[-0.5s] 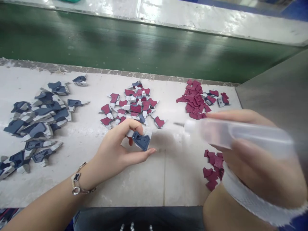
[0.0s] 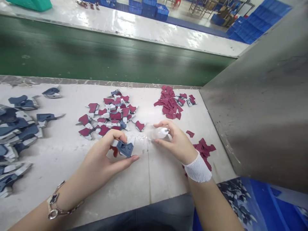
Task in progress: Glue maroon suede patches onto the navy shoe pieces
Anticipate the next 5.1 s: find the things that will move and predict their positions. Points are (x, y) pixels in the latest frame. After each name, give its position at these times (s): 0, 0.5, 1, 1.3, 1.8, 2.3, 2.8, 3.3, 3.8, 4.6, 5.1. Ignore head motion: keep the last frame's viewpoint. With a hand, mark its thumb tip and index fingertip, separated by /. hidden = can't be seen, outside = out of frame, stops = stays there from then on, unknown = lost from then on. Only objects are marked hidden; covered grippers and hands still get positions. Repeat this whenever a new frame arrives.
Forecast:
navy and grey shoe piece: (125, 148) (129, 151) (129, 148) (129, 148) (130, 148) (130, 150) (130, 153) (132, 154) (132, 155) (135, 158) (118, 130)
maroon suede patch: (190, 133) (191, 134) (150, 178) (141, 161) (132, 148) (130, 153) (129, 159) (130, 161) (134, 162) hidden hidden
left hand: (133, 152)/(125, 144) (136, 159)/(127, 149) (134, 154)/(124, 145) (133, 153)/(125, 146) (135, 156)/(129, 146) (134, 159)/(128, 151) (133, 161)/(127, 160) (134, 163)/(127, 163) (141, 164)/(132, 159) (139, 166)/(134, 163) (110, 119)/(108, 116)
right hand: (158, 137)/(160, 125) (186, 133)/(188, 134) (149, 176)/(146, 173) (144, 156)/(146, 157) (136, 144)/(141, 148) (135, 143)/(133, 141) (135, 150)/(132, 152) (136, 154)/(131, 153) (140, 159)/(123, 144) (133, 159)/(132, 166) (168, 136)/(168, 128)

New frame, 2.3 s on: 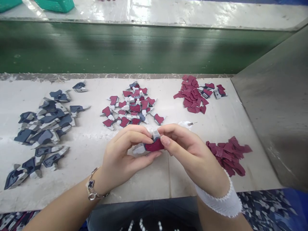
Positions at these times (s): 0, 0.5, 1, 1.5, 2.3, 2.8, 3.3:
navy and grey shoe piece: (151, 142) (152, 145) (154, 146) (153, 148) (157, 151) (139, 122) (139, 122)
navy and grey shoe piece: (79, 87) (79, 87) (79, 87) (79, 87) (79, 87) (79, 87) (89, 84)
maroon suede patch: (154, 146) (154, 151) (156, 153) (157, 155) hidden hidden hidden
left hand: (157, 151)/(151, 143) (157, 154)/(152, 152) (158, 156)/(152, 155) (165, 158)/(155, 151) (162, 160)/(156, 156) (132, 110)/(129, 107) (101, 82)/(93, 72)
right hand: (160, 136)/(156, 133) (160, 142)/(157, 145) (162, 147)/(156, 145) (164, 153)/(146, 135) (157, 151)/(155, 159) (198, 130)/(196, 121) unknown

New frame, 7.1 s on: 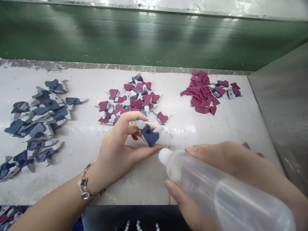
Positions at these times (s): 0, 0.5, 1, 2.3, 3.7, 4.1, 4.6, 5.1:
clear plastic glue bottle: (226, 192) (238, 183) hidden (190, 134) stops
navy and grey shoe piece: (150, 135) (152, 138) (148, 137) (154, 138) (157, 140) (157, 140) (156, 144) (156, 147)
maroon suede patch: hidden hidden hidden (213, 146) (167, 149) (159, 146) (155, 150) (158, 153)
left hand: (161, 145)/(147, 122) (163, 150)/(152, 125) (162, 153)/(147, 127) (169, 160)/(158, 135) (161, 149)/(159, 142) (167, 157)/(164, 146) (163, 156)/(161, 154) (165, 163)/(151, 151)

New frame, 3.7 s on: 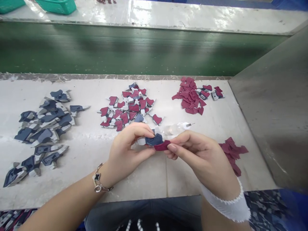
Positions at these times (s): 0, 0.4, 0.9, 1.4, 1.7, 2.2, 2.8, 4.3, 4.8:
navy and grey shoe piece: (154, 139) (154, 139) (153, 142) (153, 146) (154, 149) (156, 152) (156, 150) (128, 137) hidden
maroon suede patch: (162, 146) (155, 144) (152, 148) (155, 150) (157, 155) hidden hidden (129, 135) hidden
left hand: (156, 144)/(153, 137) (161, 150)/(157, 139) (157, 148)/(154, 145) (159, 154)/(148, 145) (163, 162)/(149, 142) (157, 158)/(158, 145) (153, 154)/(157, 144) (79, 111)/(72, 106) unknown
right hand: (166, 144)/(168, 146) (159, 144)/(169, 144) (159, 142)/(154, 132) (166, 151)/(152, 130) (167, 153)/(149, 135) (165, 155)/(155, 143) (164, 155)/(154, 144) unknown

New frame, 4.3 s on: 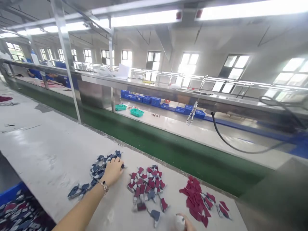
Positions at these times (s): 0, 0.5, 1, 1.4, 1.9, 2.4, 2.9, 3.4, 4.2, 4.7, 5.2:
clear plastic glue bottle: hidden (181, 224) (198, 226) (178, 208) (179, 212) (178, 209) (177, 210) (177, 209) (179, 228) (179, 222) (182, 213)

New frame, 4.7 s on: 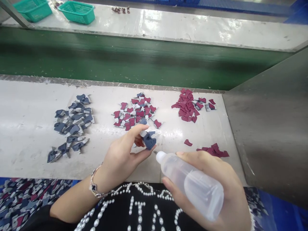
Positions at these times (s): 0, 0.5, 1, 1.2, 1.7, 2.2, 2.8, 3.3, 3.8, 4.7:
clear plastic glue bottle: (192, 184) (197, 173) (212, 143) (193, 128) (173, 130) stops
navy and grey shoe piece: (149, 141) (149, 142) (146, 143) (143, 141) (147, 140) (146, 140) (145, 139) (146, 141) (147, 141) (149, 154)
maroon suede patch: (188, 142) (188, 142) (188, 142) (188, 142) (188, 142) (186, 141) (153, 142) (145, 135) (146, 139) hidden
left hand: (150, 146)/(148, 128) (150, 147)/(149, 130) (153, 150)/(145, 135) (152, 148)/(143, 139) (151, 146)/(148, 138) (150, 146)/(147, 138) (146, 143)/(144, 138) (147, 146)/(147, 138) (149, 149)/(147, 142) (156, 164)/(149, 161)
right hand: (165, 174)/(181, 179) (170, 165)/(180, 157) (194, 145)/(199, 131) (186, 132)/(193, 124) (185, 139)/(187, 135) (180, 144)/(182, 143) (162, 153)/(152, 147) (155, 139)/(155, 136) (154, 140)/(152, 135) (148, 156)/(147, 156)

